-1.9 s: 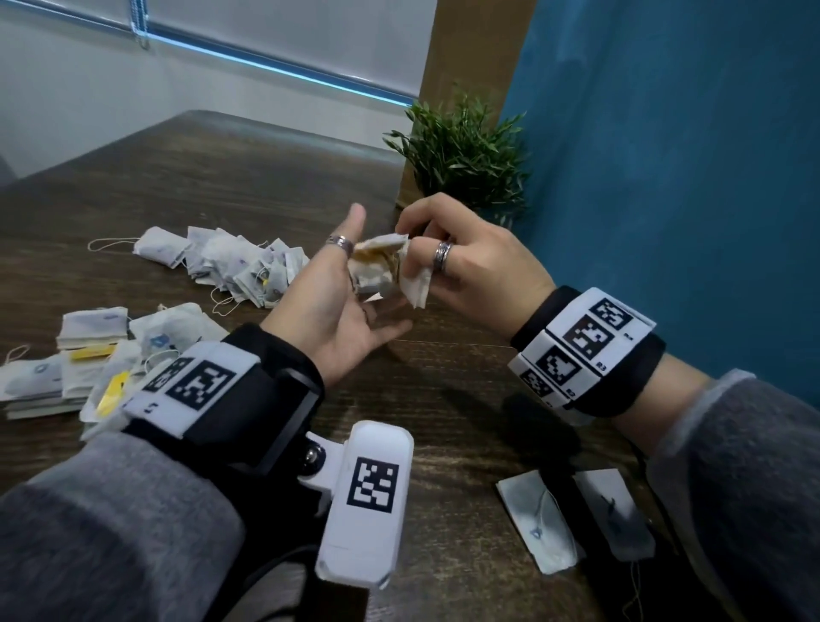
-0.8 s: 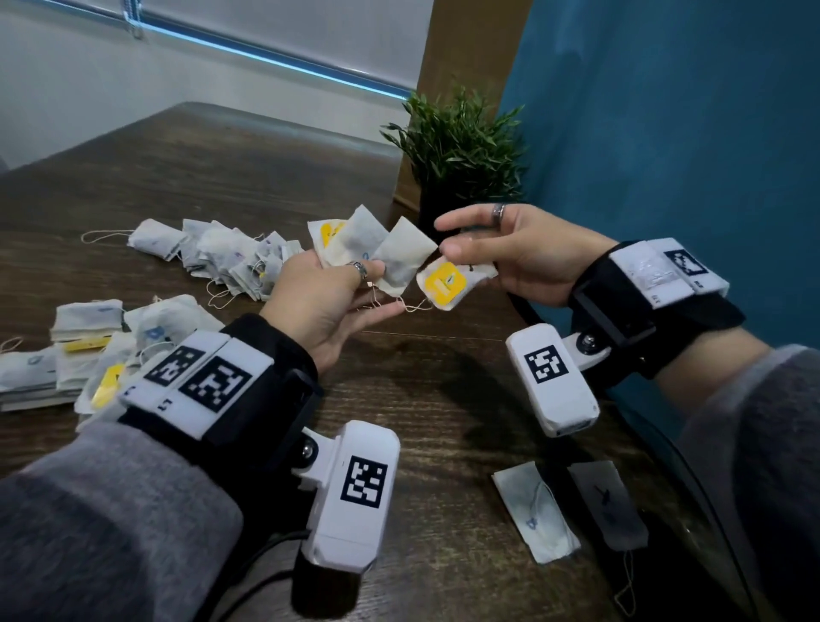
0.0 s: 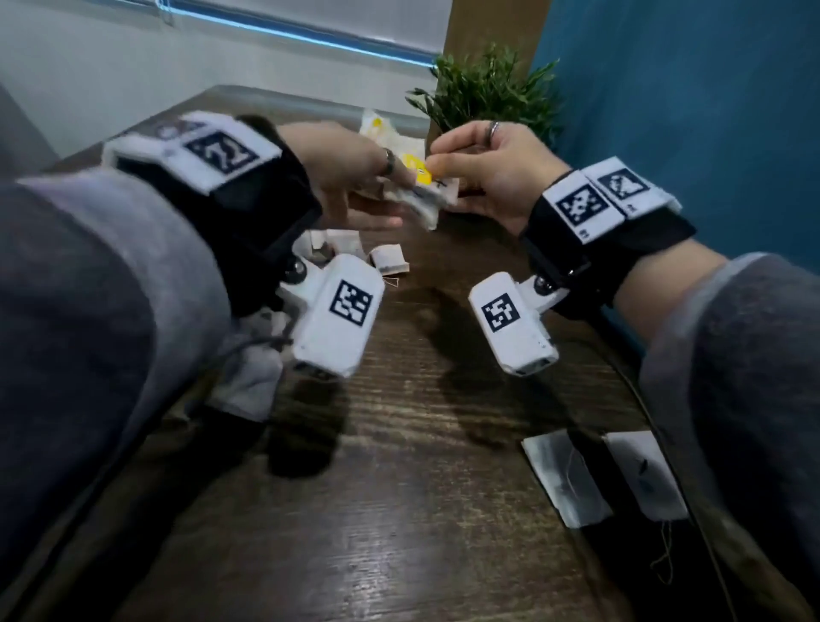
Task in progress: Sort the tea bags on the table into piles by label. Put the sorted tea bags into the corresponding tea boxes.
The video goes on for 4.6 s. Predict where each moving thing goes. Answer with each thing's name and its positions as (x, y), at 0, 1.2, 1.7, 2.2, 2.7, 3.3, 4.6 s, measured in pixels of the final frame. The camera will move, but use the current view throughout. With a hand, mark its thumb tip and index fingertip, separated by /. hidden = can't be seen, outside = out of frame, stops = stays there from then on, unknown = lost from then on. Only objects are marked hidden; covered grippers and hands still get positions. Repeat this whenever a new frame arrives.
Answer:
white tea bag with blue mark: (566, 478) (560, 483) (450, 288) hidden hidden hidden hidden
white tea bag with black X: (646, 475) (656, 499) (540, 270) (426, 221) (439, 288) stops
tea bag with yellow tag and X: (428, 180) (401, 263) stops
tea bag with yellow tag: (377, 128) (369, 241) stops
left hand: (416, 181)/(415, 185) (546, 479)/(553, 448) (439, 277)/(451, 272) (336, 209)/(365, 188) (284, 251)/(285, 239) (248, 190)/(267, 182) outside
right hand: (421, 169)/(434, 152) (634, 486)/(605, 438) (534, 254)/(553, 237) (424, 217)/(440, 188) (429, 279)/(436, 266) (417, 199)/(426, 182) outside

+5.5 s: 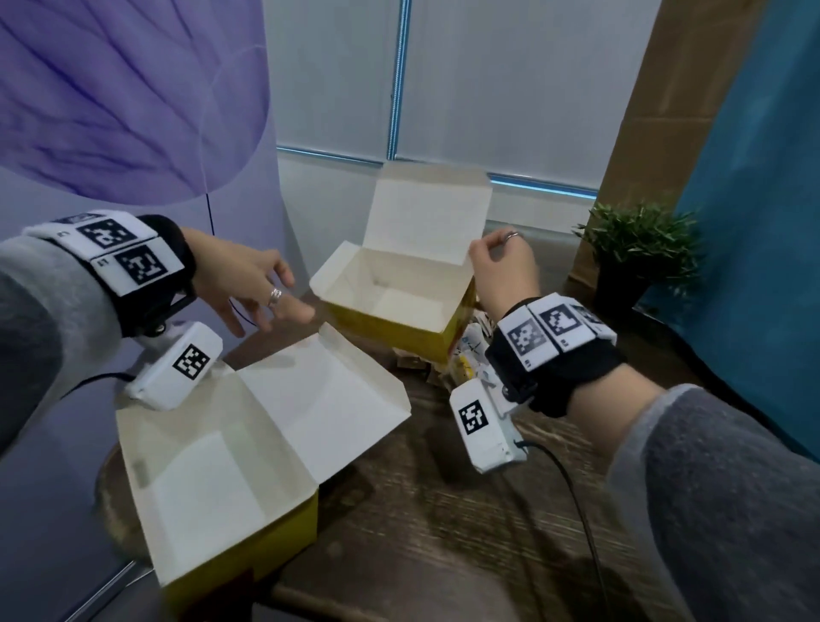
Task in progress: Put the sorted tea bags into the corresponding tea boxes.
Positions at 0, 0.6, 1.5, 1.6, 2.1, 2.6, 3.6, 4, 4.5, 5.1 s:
yellow Lipton box labeled Black Tea: (400, 301) (617, 318) (672, 409) (672, 409) (672, 409) (672, 409) (677, 302) (580, 228) (527, 222) (526, 227)
open yellow tea box: (231, 481) (250, 419) (247, 429) (258, 425) (286, 404) (388, 306) stops
white tea bag with black X: (602, 360) (602, 360) (602, 360) (602, 360) (602, 360) (602, 360) (602, 360) (602, 360) (609, 362) (654, 405)
tea bag with yellow tag and X: (568, 339) (568, 339) (568, 339) (568, 339) (568, 339) (568, 339) (568, 339) (568, 339) (582, 337) (596, 403)
left hand: (316, 321)/(300, 295) (285, 348)/(298, 315) (289, 336)/(292, 318) (294, 333)/(295, 315) (308, 226)/(322, 217) (537, 132)/(549, 118) (661, 327)/(632, 255) (554, 264)/(517, 197) (497, 248)/(463, 191) (496, 253)/(467, 196)
right hand: (480, 235)/(477, 247) (693, 260)/(698, 274) (487, 280)/(496, 284) (398, 320)/(416, 339) (372, 337)/(391, 318) (556, 254)/(560, 265) (708, 290)/(702, 267) (609, 321)/(606, 320) (584, 361)/(597, 351) (580, 327)/(590, 332)

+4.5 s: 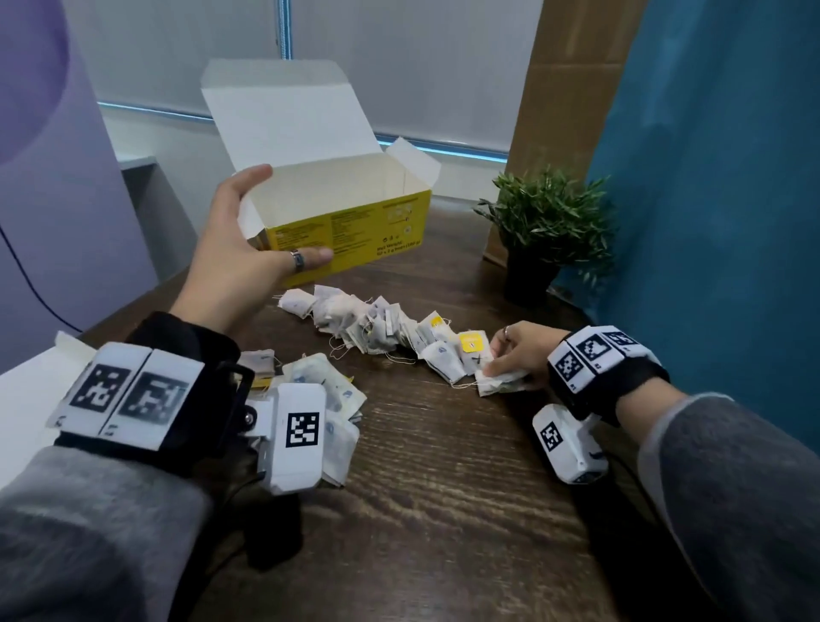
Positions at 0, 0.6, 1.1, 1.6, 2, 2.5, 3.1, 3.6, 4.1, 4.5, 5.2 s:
yellow Lipton box labeled Black Tea: (340, 215) (340, 223) (311, 226) (320, 224) (322, 224) (330, 230) (333, 232) (334, 232) (328, 230) (318, 215) (232, 178)
white tea bag with black X: (502, 380) (541, 474) stops
tea bag with yellow tag and X: (474, 348) (475, 450) stops
white tea bag with blue mark: (443, 360) (443, 360) (478, 352) (448, 414) stops
tea bag with yellow tag: (436, 327) (436, 327) (436, 327) (436, 327) (442, 346) (487, 384) (507, 406) (507, 406) (507, 406) (507, 406) hidden
plain white tea bag: hidden hidden hidden hidden hidden (469, 358) (469, 358) (454, 370) (452, 328) (449, 338) (449, 338)
left hand: (329, 250)/(274, 166) (332, 255)/(280, 173) (318, 252)/(261, 166) (320, 249)/(264, 167) (320, 247)/(265, 164) (329, 254)/(275, 170) (330, 254)/(278, 173) (334, 260)/(281, 177) (325, 253)/(274, 174) (323, 238)/(265, 154) (250, 205)/(169, 111)
right hand: (480, 373)/(494, 361) (467, 339)/(480, 342) (469, 357)/(480, 335) (475, 365)/(478, 365) (451, 359)/(468, 350) (508, 373)/(501, 375) (480, 347)/(484, 334) (456, 365)/(466, 358) (465, 310)/(480, 302) (471, 406)/(467, 384) (323, 471)/(277, 372)

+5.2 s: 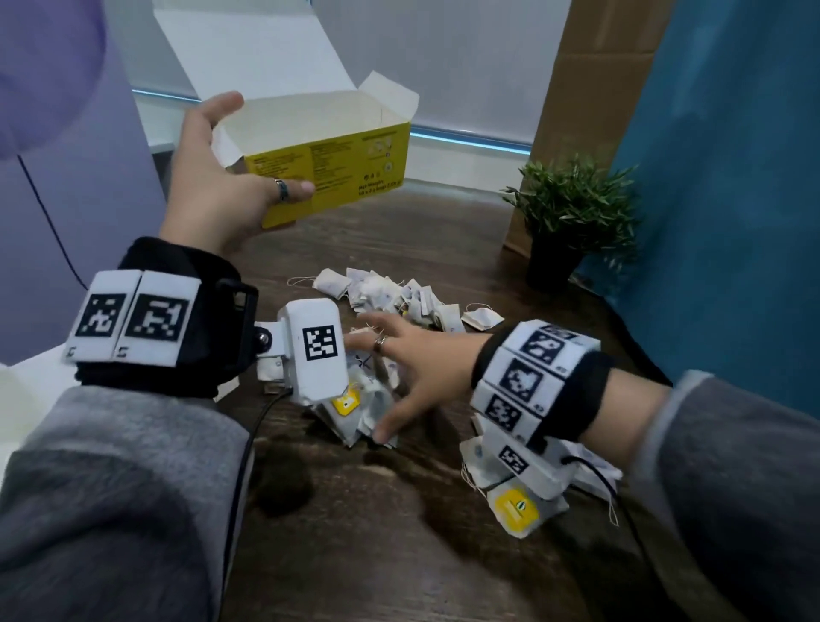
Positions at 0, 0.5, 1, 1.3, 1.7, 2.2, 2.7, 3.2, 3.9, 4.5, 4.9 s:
yellow Lipton box labeled Black Tea: (320, 154) (333, 150) (438, 190) (494, 267) (492, 320) (493, 350) (465, 320) (416, 276) (406, 275) (403, 278) (399, 278)
white tea bag with black X: (592, 469) (592, 469) (592, 469) (592, 469) (649, 475) (569, 315) hidden hidden hidden hidden hidden
white tea bag with blue mark: (484, 462) (484, 462) (484, 462) (484, 462) (484, 462) (484, 462) (484, 462) (494, 477) (477, 423) (464, 381) (436, 373)
tea bag with yellow tag: hidden hidden (542, 442) (550, 453) (607, 431) (537, 255) hidden hidden hidden hidden hidden
bunch of white tea bags: (378, 391) (416, 394) (428, 415) (428, 415) (428, 415) (428, 415) (428, 415) (428, 415) (416, 411) (447, 425) (421, 415)
left hand: (314, 184)/(246, 93) (323, 179)/(259, 91) (429, 224)/(380, 125) (459, 305)/(443, 195) (458, 386)/(434, 262) (458, 399)/(447, 274) (433, 363)/(406, 250) (398, 327)/(346, 221) (384, 315)/(330, 217) (385, 321)/(329, 218) (387, 322)/(329, 218)
right hand: (378, 433)/(330, 343) (391, 410)/(377, 362) (545, 452)/(543, 422) (555, 486)/(545, 441) (613, 464)/(603, 419) (541, 296)/(549, 239) (480, 275)/(487, 259) (503, 507)/(481, 449) (431, 420)/(428, 395) (459, 412)/(452, 398) (425, 396)/(428, 376)

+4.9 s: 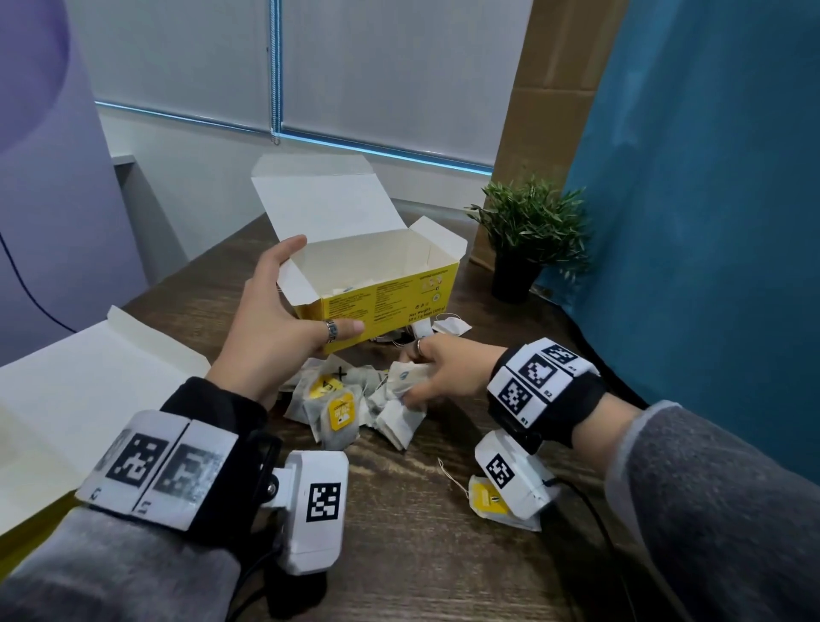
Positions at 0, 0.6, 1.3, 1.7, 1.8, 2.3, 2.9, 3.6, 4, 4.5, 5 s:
yellow Lipton box labeled Black Tea: (375, 286) (403, 313) (406, 306) (414, 308) (418, 310) (440, 330) (445, 331) (425, 319) (421, 314) (351, 278) (354, 274)
tea bag with yellow tag and X: (502, 503) (502, 503) (502, 503) (511, 504) (521, 501) (463, 303) (445, 257) hidden hidden hidden hidden
white tea bag with blue mark: (410, 377) (523, 220) hidden hidden hidden hidden hidden hidden hidden hidden hidden
bunch of white tea bags: (398, 413) (487, 242) (420, 289) (432, 291) (435, 292) (444, 315) (446, 319) (420, 303) (407, 299) (344, 269) (348, 266)
bunch of yellow-tagged tea bags: (340, 412) (340, 412) (340, 412) (340, 412) (340, 412) (340, 412) (340, 412) (340, 412) (340, 412) (340, 412) (384, 400)
left hand: (364, 327)/(308, 230) (388, 352)/(350, 244) (397, 353)/(351, 240) (401, 353)/(354, 241) (402, 355)/(359, 244) (418, 366)/(387, 253) (423, 373)/(395, 259) (405, 357)/(376, 249) (393, 353)/(362, 242) (355, 321)/(293, 208) (343, 316)/(281, 211)
right hand: (400, 399)/(403, 381) (498, 253)/(508, 229) (490, 282)/(504, 291) (504, 513)/(482, 474) (511, 500)/(497, 476) (419, 271)/(427, 272) (433, 266)/(439, 246) (488, 315)/(488, 308) (443, 248)/(444, 252) (402, 266)/(429, 303) (371, 403)/(377, 386)

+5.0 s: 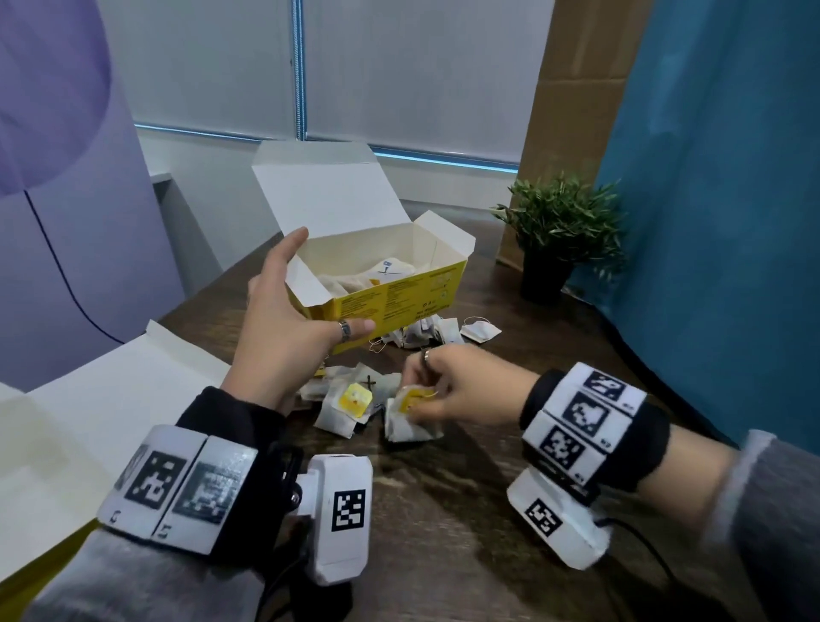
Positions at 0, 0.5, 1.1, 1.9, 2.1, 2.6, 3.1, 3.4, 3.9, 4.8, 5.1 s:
yellow Lipton box labeled Black Tea: (381, 282) (397, 290) (391, 286) (367, 280) (376, 285) (373, 290) (444, 328) (458, 329) (445, 317) (497, 365) (491, 365)
bunch of white tea bags: (374, 276) (388, 284) (381, 281) (360, 275) (367, 280) (364, 285) (431, 318) hidden hidden hidden hidden
bunch of yellow-tagged tea bags: (414, 410) (484, 399) (451, 357) (469, 394) (446, 387) (433, 398) (479, 258) (448, 310) (435, 302) hidden hidden
left hand: (370, 325)/(307, 222) (383, 336)/(325, 225) (376, 331)/(317, 224) (365, 320)/(295, 220) (373, 329)/(306, 224) (369, 330)/(307, 227) (424, 368)/(388, 253) (434, 378)/(405, 256) (425, 366)/(388, 246) (433, 413)/(429, 278) (422, 414)/(424, 279)
right hand: (401, 413)/(407, 396) (477, 403)/(483, 397) (446, 366)/(439, 355) (442, 400)/(457, 389) (433, 388)/(464, 387) (426, 393)/(436, 384) (482, 260)/(499, 254) (463, 292)/(456, 283) (479, 273)/(464, 271) (563, 338)/(555, 327) (560, 344)/(546, 326)

